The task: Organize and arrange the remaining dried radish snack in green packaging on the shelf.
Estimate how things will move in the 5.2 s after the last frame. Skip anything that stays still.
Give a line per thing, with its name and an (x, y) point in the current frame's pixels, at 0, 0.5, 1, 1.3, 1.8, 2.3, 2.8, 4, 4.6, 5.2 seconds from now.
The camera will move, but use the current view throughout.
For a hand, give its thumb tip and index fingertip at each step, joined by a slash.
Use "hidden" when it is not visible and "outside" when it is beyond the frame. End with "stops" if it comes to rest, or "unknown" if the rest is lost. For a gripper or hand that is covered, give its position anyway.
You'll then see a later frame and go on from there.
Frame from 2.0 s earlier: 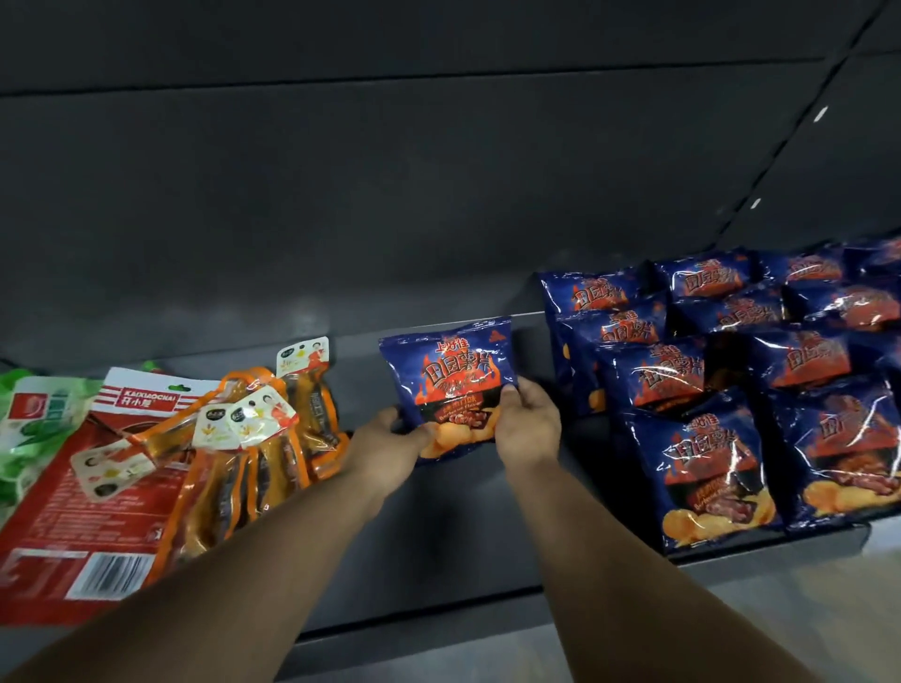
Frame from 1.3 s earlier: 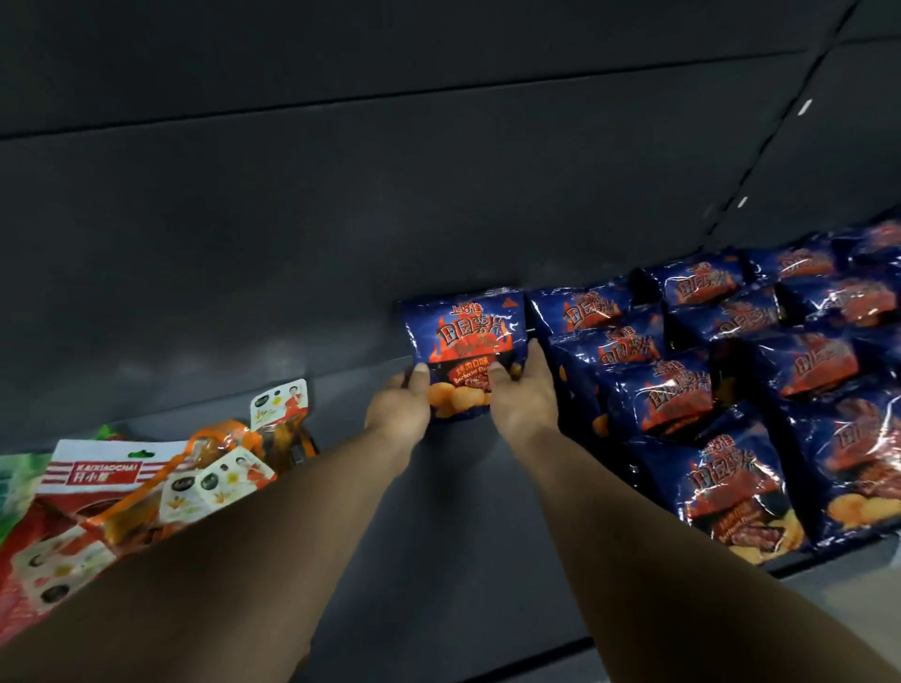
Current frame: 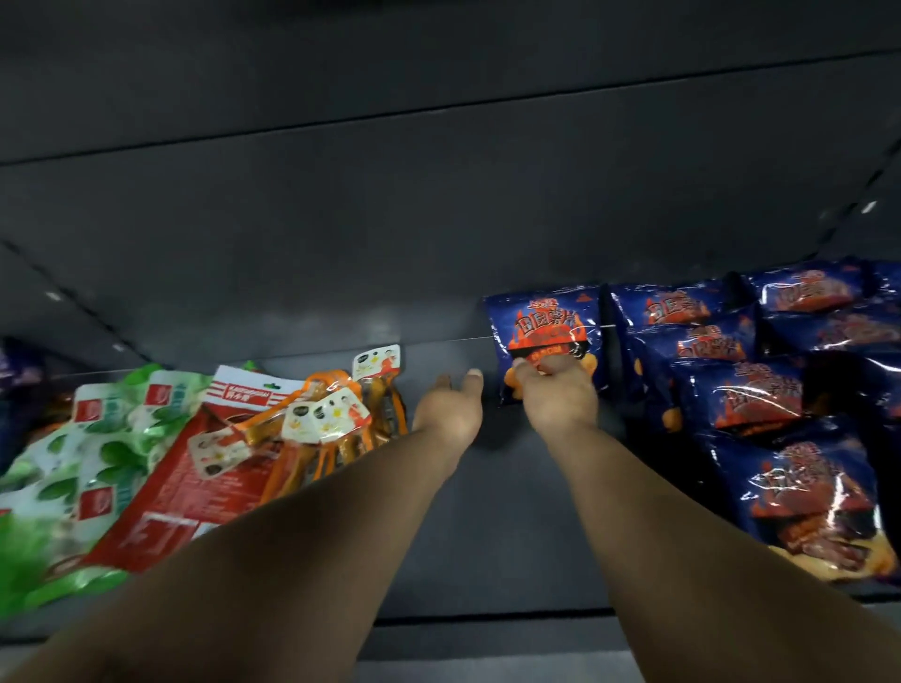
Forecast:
blue chip bag: (17, 377) (17, 377) (17, 377) (17, 377) (11, 387) (35, 382) outside (308, 455) (400, 460) (529, 411)
left hand: (470, 365)/(441, 368) (343, 375)/(328, 375) (59, 424)/(68, 415) outside (12, 427)/outside (6, 428)/outside outside (240, 425)/(287, 414) (359, 376)/(359, 398) (502, 408)/(501, 400)
right hand: (513, 354)/(522, 371) (402, 368)/(437, 364) (125, 406)/(189, 397) (17, 426)/(99, 405) outside/(25, 414) outside/(49, 420) outside/(37, 409) (278, 432)/(317, 422) (382, 430)/(414, 418) (549, 393)/(586, 382)

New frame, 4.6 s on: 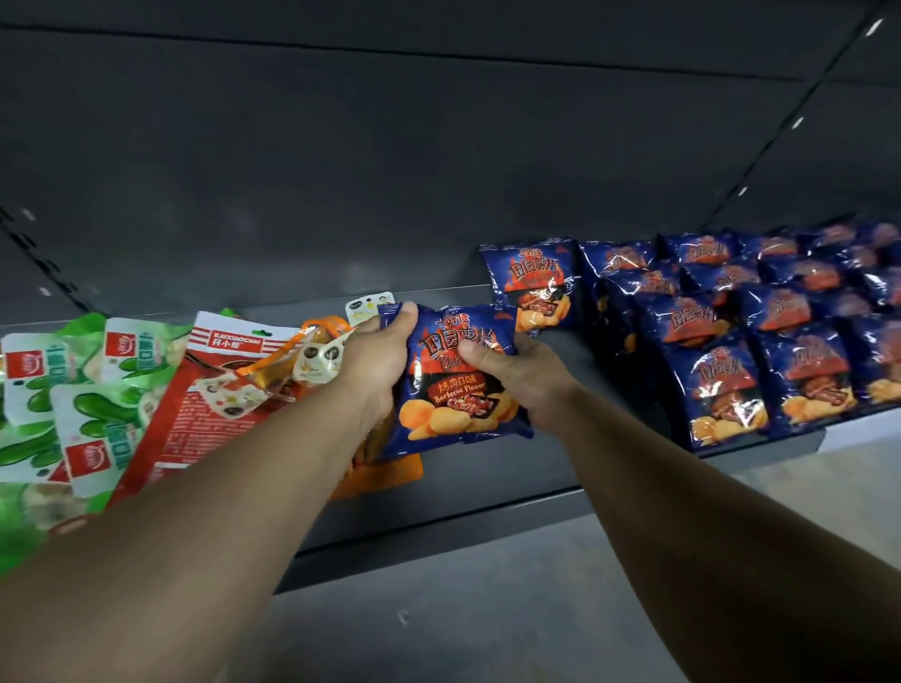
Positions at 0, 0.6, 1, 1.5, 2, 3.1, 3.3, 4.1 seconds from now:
blue chip bag: (453, 376) (540, 337) (546, 321) (545, 323) (547, 322) (563, 322) stops
left hand: (418, 301)/(420, 320) (525, 333)/(522, 326) (525, 316)/(503, 294) (538, 349)/(501, 305) (525, 343)/(499, 311) (444, 321)/(414, 315) (354, 322)/(321, 318) outside
right hand: (450, 345)/(461, 341) (559, 320)/(578, 314) (571, 328)/(597, 298) (570, 337)/(596, 298) (576, 338)/(597, 299) (477, 309)/(484, 330) (394, 320)/(413, 320) outside

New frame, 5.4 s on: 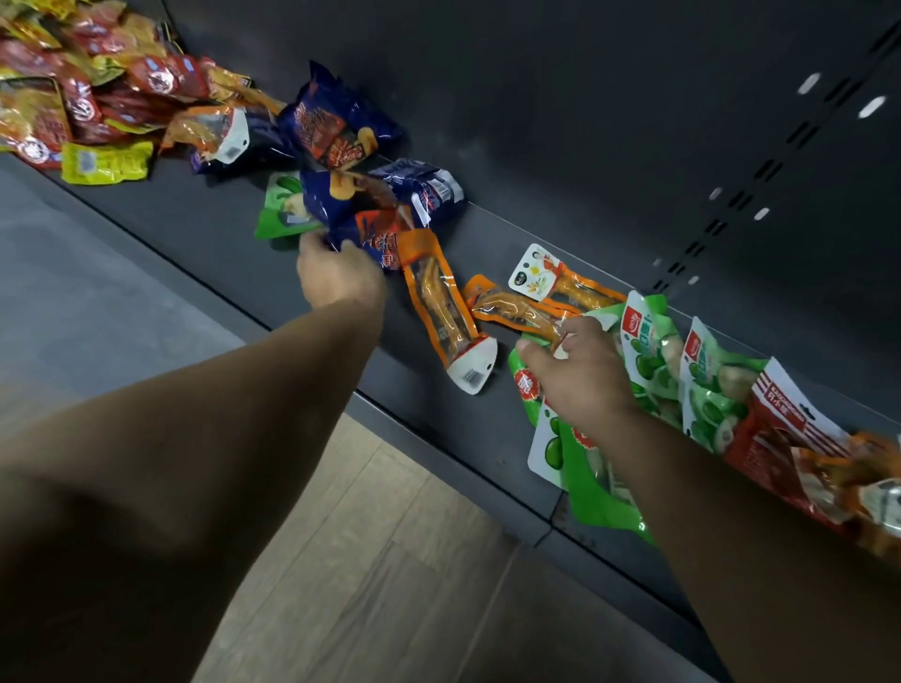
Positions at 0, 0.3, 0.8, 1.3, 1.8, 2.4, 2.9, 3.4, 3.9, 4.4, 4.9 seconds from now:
blue chip bag: (359, 215) (486, 182) (698, 402) outside outside outside outside outside outside outside outside
left hand: (335, 242)/(325, 228) (422, 198)/(425, 168) (672, 308)/(687, 332) outside/(789, 289) outside outside outside outside outside outside outside
right hand: (519, 334)/(559, 317) (542, 322)/(595, 294) (666, 401)/(694, 349) outside outside outside outside outside outside outside outside

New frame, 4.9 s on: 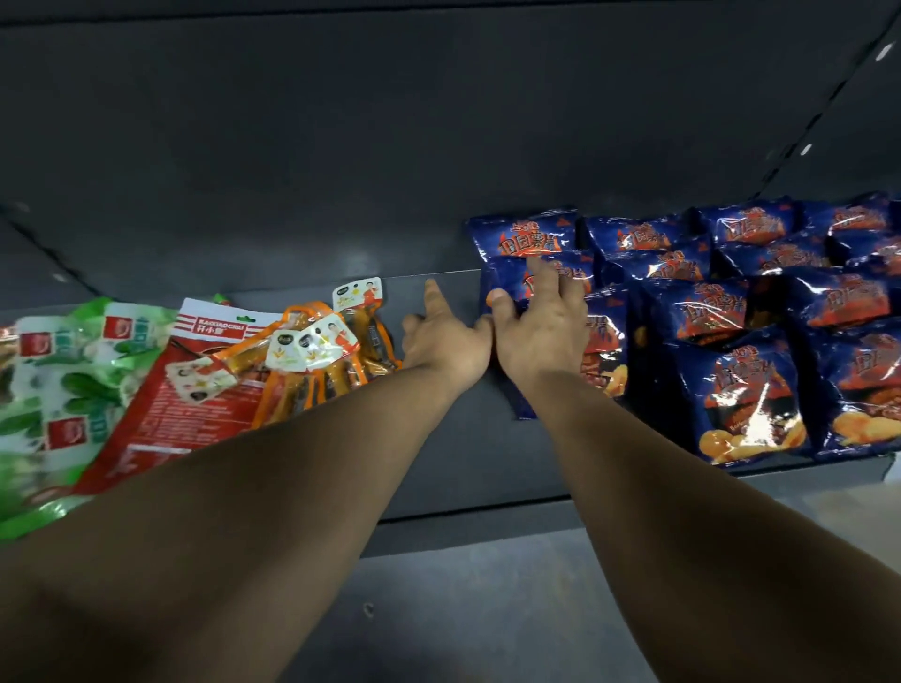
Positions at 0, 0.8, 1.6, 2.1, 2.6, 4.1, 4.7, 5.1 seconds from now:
blue chip bag: outside outside outside outside outside (202, 381) (299, 354) (375, 374)
left hand: (485, 299)/(422, 270) (42, 360)/outside outside outside outside (131, 312)/(163, 355) (298, 339)/(303, 335) (372, 378)/(377, 374)
right hand: (500, 284)/(535, 250) (61, 353)/(108, 305) outside outside outside (233, 401)/(255, 375) (369, 367)/(374, 380) (387, 378)/(397, 366)

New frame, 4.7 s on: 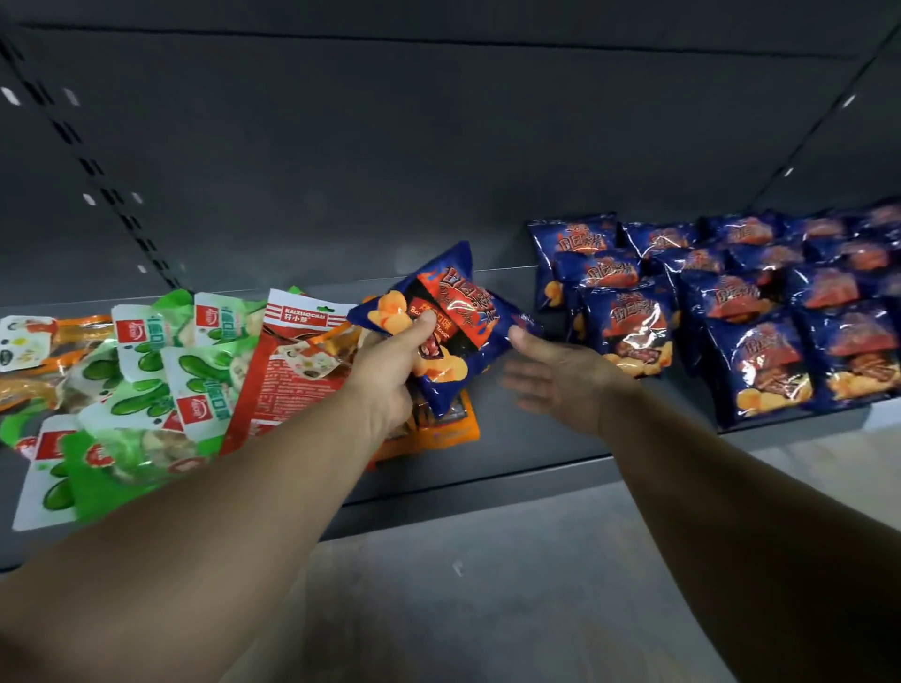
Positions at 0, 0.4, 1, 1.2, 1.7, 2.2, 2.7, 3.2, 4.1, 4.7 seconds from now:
blue chip bag: (443, 324) (505, 341) (620, 379) (632, 372) (628, 373) (639, 373) (637, 373) (670, 390) stops
left hand: (440, 312)/(428, 312) (504, 344)/(491, 345) (610, 387)/(590, 368) (634, 390)/(603, 364) (640, 394)/(597, 356) (642, 368)/(633, 392) (651, 396)/(609, 372) (613, 340)/(557, 328) (259, 359)/(211, 360) (32, 359)/outside
right hand: (504, 334)/(500, 347) (514, 345)/(510, 338) (638, 372)/(657, 364) (659, 361)/(694, 346) (666, 370)/(695, 342) (667, 375)/(701, 348) (676, 365)/(703, 346) (637, 328)/(648, 325) (298, 351)/(315, 348) (74, 371)/(105, 357)

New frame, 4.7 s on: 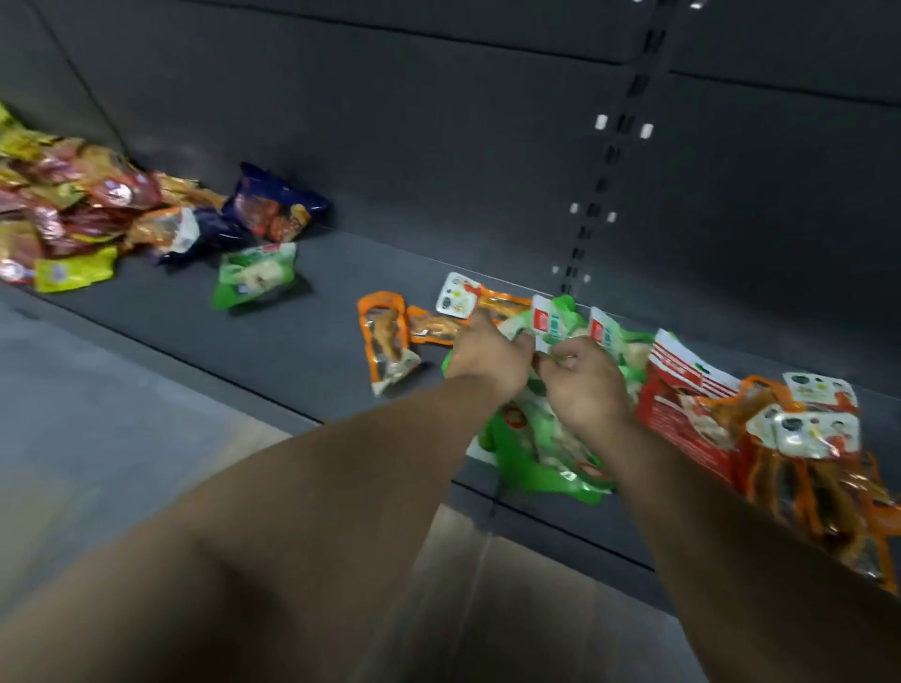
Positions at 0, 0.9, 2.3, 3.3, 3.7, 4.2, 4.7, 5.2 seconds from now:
pile of green radish snack packets: (549, 408) (549, 408) (524, 384) (387, 349) (381, 346) (456, 329) stops
red snack pouch: (686, 408) (686, 408) (652, 438) (493, 392) (495, 384) (494, 372) (502, 377) (502, 377)
orange chicken foot packet: (838, 493) (838, 493) (838, 493) (838, 493) (838, 493) (812, 475) (783, 480) (794, 490)
orange chicken foot packet: (777, 479) hidden (732, 459) (553, 404) (557, 407) (607, 420) (615, 423) (618, 429)
orange chicken foot packet: (732, 408) (732, 408) (703, 392) (543, 346) (546, 346) (573, 332) (569, 358) (569, 358)
orange chicken foot packet: (387, 339) (387, 339) (387, 339) (286, 329) (294, 332) hidden hidden hidden
orange chicken foot packet: (434, 327) (434, 327) (434, 327) (340, 305) (340, 306) hidden hidden hidden
orange chicken foot packet: (481, 300) (481, 300) (481, 300) (355, 269) (357, 269) hidden hidden hidden
left hand: (525, 328)/(484, 313) (553, 337)/(529, 315) (637, 415)/(601, 357) (479, 372)/(458, 320) (497, 366)/(478, 305) (616, 400)/(637, 354) (628, 427)/(614, 385) (861, 535)/(806, 462)
right hand: (540, 348)/(549, 342) (568, 361)/(598, 360) (657, 408)/(718, 408) (503, 362)/(559, 359) (518, 364)/(571, 358) (719, 417)/(782, 420) (804, 466)/(855, 456) (844, 453)/(857, 448)

